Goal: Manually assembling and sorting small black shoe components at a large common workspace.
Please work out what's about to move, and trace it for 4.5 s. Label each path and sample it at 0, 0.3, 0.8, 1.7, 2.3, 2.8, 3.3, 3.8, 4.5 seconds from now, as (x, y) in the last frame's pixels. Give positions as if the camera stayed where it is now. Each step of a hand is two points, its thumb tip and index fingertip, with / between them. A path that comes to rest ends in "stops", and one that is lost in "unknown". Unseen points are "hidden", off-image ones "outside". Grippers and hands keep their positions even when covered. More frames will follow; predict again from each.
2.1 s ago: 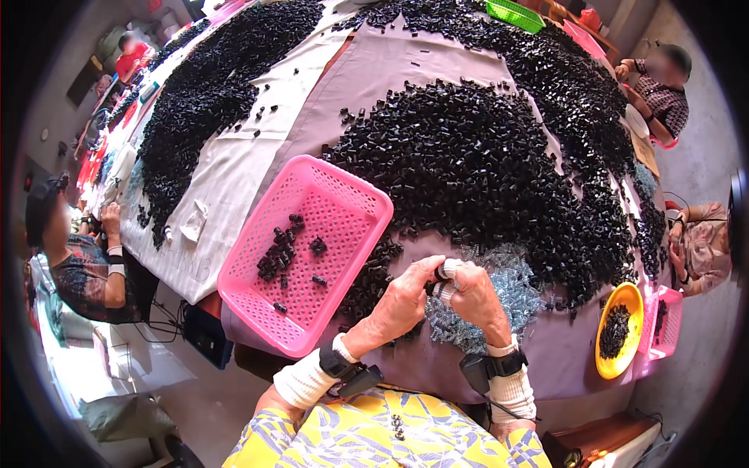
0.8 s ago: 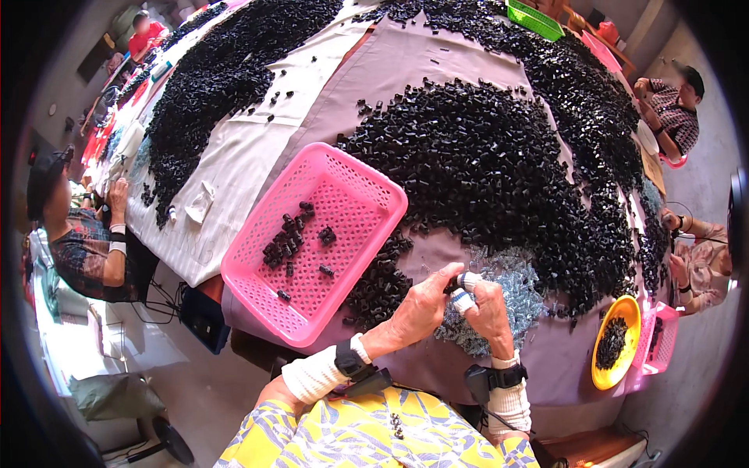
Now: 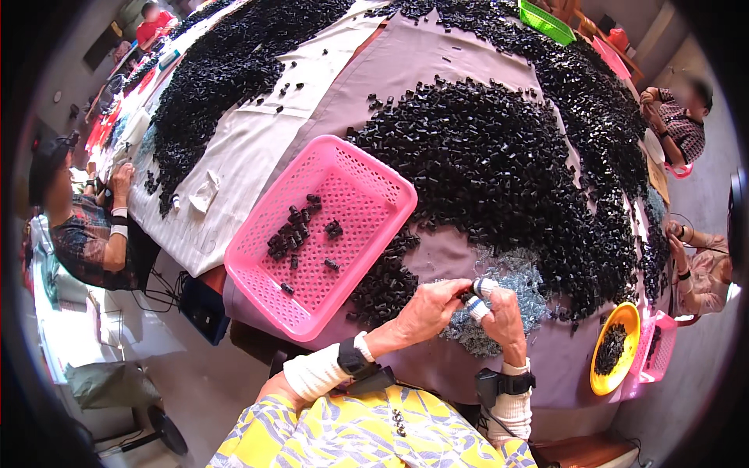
small black plastic piece: (466, 294) (401, 258) (397, 257) (406, 261) (411, 264) (429, 266) (443, 270) (448, 275) (448, 279)
small black plastic piece: hidden hidden hidden hidden (434, 266) (440, 278) (459, 275) (458, 272) (455, 282)
left hand: (452, 300)/(468, 276) (401, 266)/(404, 252) (398, 266)/(398, 251) unknown
right hand: (468, 300)/(470, 290) (441, 280)/(435, 269) (449, 275)/(443, 270) (420, 268)/(415, 265) (434, 280)/(435, 260) (447, 290)/(442, 268) (459, 286)/(463, 267) (459, 289)/(462, 274) (460, 296)/(461, 277)

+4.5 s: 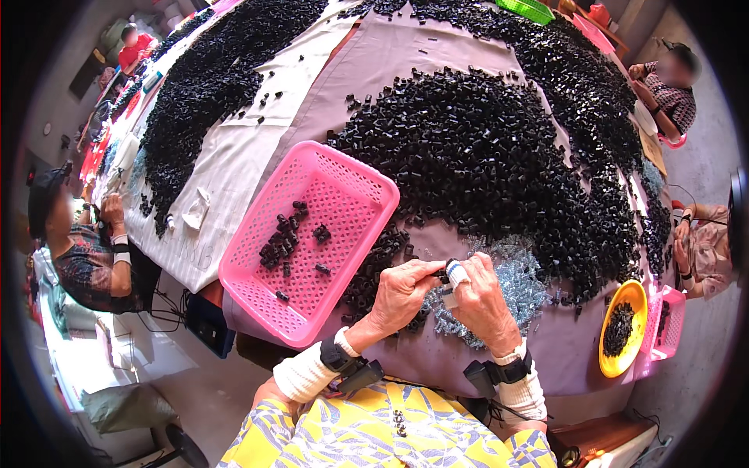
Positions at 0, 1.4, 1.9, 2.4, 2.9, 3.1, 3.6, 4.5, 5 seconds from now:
small black plastic piece: (439, 274) (435, 279) (436, 281) (442, 296) hidden hidden hidden hidden hidden
small black plastic piece: hidden hidden hidden hidden hidden (424, 260) (430, 283) stops
left hand: (434, 281)/(444, 261) (429, 269)/(438, 278) (431, 269)/(442, 275) (435, 295)/(443, 302) (369, 273)/(386, 271) (402, 280)/(405, 269) (423, 295)/(425, 275) (414, 287)/(418, 273) (412, 301)/(420, 286)
right hand: (453, 289)/(452, 271) (435, 286)/(447, 272) (436, 289)/(448, 279) (440, 305)/(449, 290) (424, 264)/(419, 258) (428, 266)/(426, 258) (428, 291)/(428, 282) (432, 286)/(429, 276) (425, 294)/(427, 283)

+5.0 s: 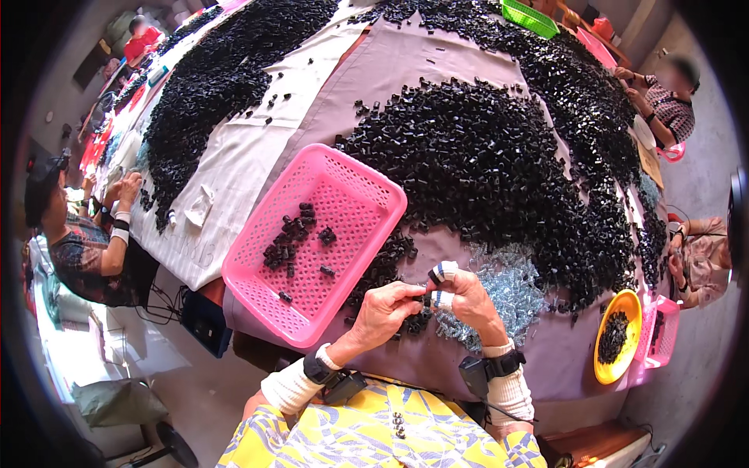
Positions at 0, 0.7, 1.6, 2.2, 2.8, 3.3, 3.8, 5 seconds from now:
small black plastic piece: (431, 284) (419, 285) (382, 259) (397, 269) (423, 292) (362, 272) (391, 275) (419, 258)
left hand: (414, 305)/(423, 290) (411, 292)/(417, 280) (386, 269)/(386, 250) (402, 278)/(404, 263) (427, 301)/(428, 290) (371, 279)/(371, 268) (399, 281)/(401, 273) (427, 263)/(430, 251)
right hand: (428, 298)/(430, 288) (423, 284)/(421, 288) (455, 275)/(447, 266) (430, 274)/(432, 265) (435, 310)/(435, 293) (409, 256)/(407, 253) (525, 276)/(524, 268) (447, 282)/(445, 259)

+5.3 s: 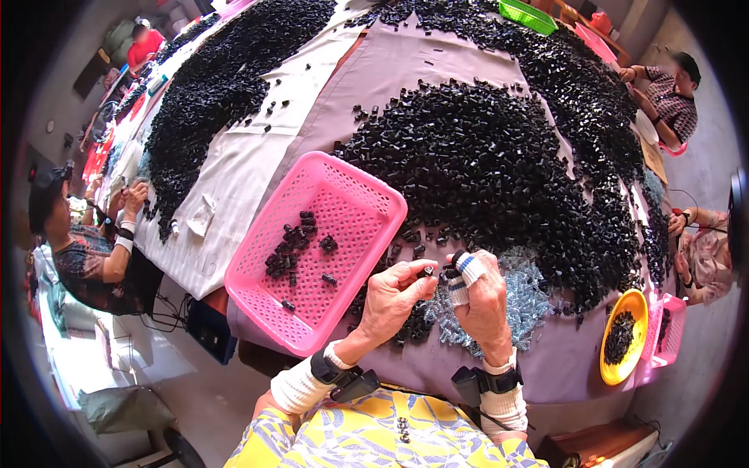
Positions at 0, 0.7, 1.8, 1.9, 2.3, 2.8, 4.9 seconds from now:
small black plastic piece: (428, 270) (436, 277) (434, 285) (434, 286) (439, 284) (437, 287) hidden
small black plastic piece: (451, 273) (446, 278) (442, 289) (442, 290) (443, 289) (441, 289) hidden
left hand: (429, 278)/(432, 263) (434, 287)/(442, 265) (429, 294)/(437, 275) (431, 293)/(437, 274) (427, 290)/(440, 271) (434, 293)/(441, 276) (410, 283)/(415, 283)
right hand: (454, 286)/(455, 261) (450, 289)/(451, 269) (448, 305)/(449, 280) (449, 304)/(449, 279) (450, 300)/(451, 280) (447, 299)/(448, 282) (429, 282)/(432, 274)

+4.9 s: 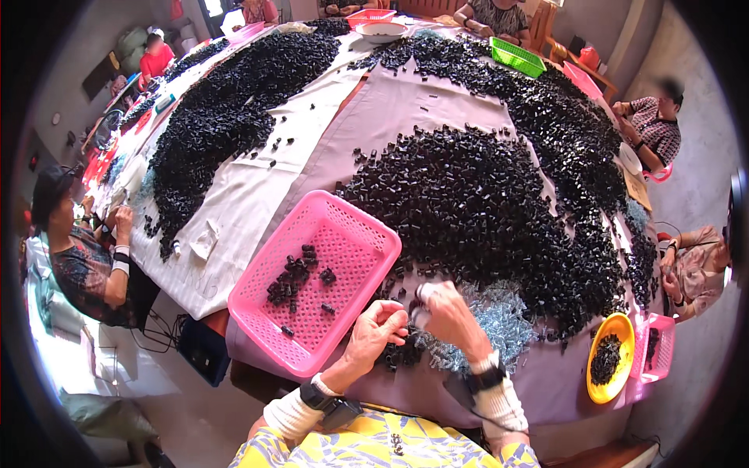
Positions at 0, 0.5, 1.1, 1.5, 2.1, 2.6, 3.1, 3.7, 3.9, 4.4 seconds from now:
small black plastic piece: hidden hidden hidden (434, 294) (435, 325) (443, 331) (443, 333) (426, 319) (415, 305) (416, 301)
left hand: (403, 311)/(407, 312) (406, 324)/(414, 322) (401, 315)/(407, 308) (401, 311)/(408, 304) (421, 334)/(427, 324) (429, 348)/(435, 333) (429, 343)/(436, 328) (421, 326)/(427, 317) (412, 313)/(417, 303) (413, 307)/(415, 300)
right hand: (420, 311)/(422, 304) (449, 327)/(443, 318) (443, 293)/(439, 288) (439, 295)/(438, 291) (441, 334)/(438, 325) (440, 345)/(440, 331) (446, 335)/(445, 330) (446, 297)/(442, 293) stops

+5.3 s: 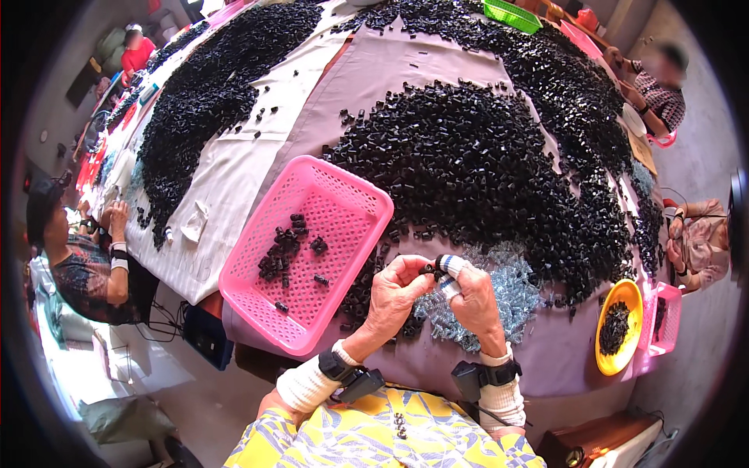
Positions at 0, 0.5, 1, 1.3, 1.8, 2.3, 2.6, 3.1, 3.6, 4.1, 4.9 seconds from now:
small black plastic piece: (426, 269) (430, 276) (434, 279) (445, 280) (442, 277) (441, 284) (439, 279) (439, 284) (438, 280) hidden hidden
small black plastic piece: (439, 274) (443, 282) (446, 285) (453, 281) (449, 280) (446, 286) (445, 282) (445, 287) (444, 284) hidden hidden
left hand: (429, 276)/(428, 263) (431, 283)/(432, 270) (434, 285)/(437, 273) (437, 284)/(441, 270) (435, 284)/(441, 268) (434, 289)/(440, 271) (438, 283)/(442, 274) (428, 277)/(439, 287) (428, 279)/(438, 285) (432, 299)/(438, 289) (448, 314)/(450, 309)
right hand: (444, 281)/(438, 262) (453, 294)/(445, 277) (453, 299)/(449, 283) (452, 289)/(455, 267) (458, 293)/(455, 274) (454, 298)/(450, 276) (446, 290)/(449, 272) (438, 293)/(445, 282) (436, 294)/(440, 274) (444, 268)/(429, 257) (444, 278)/(446, 261)

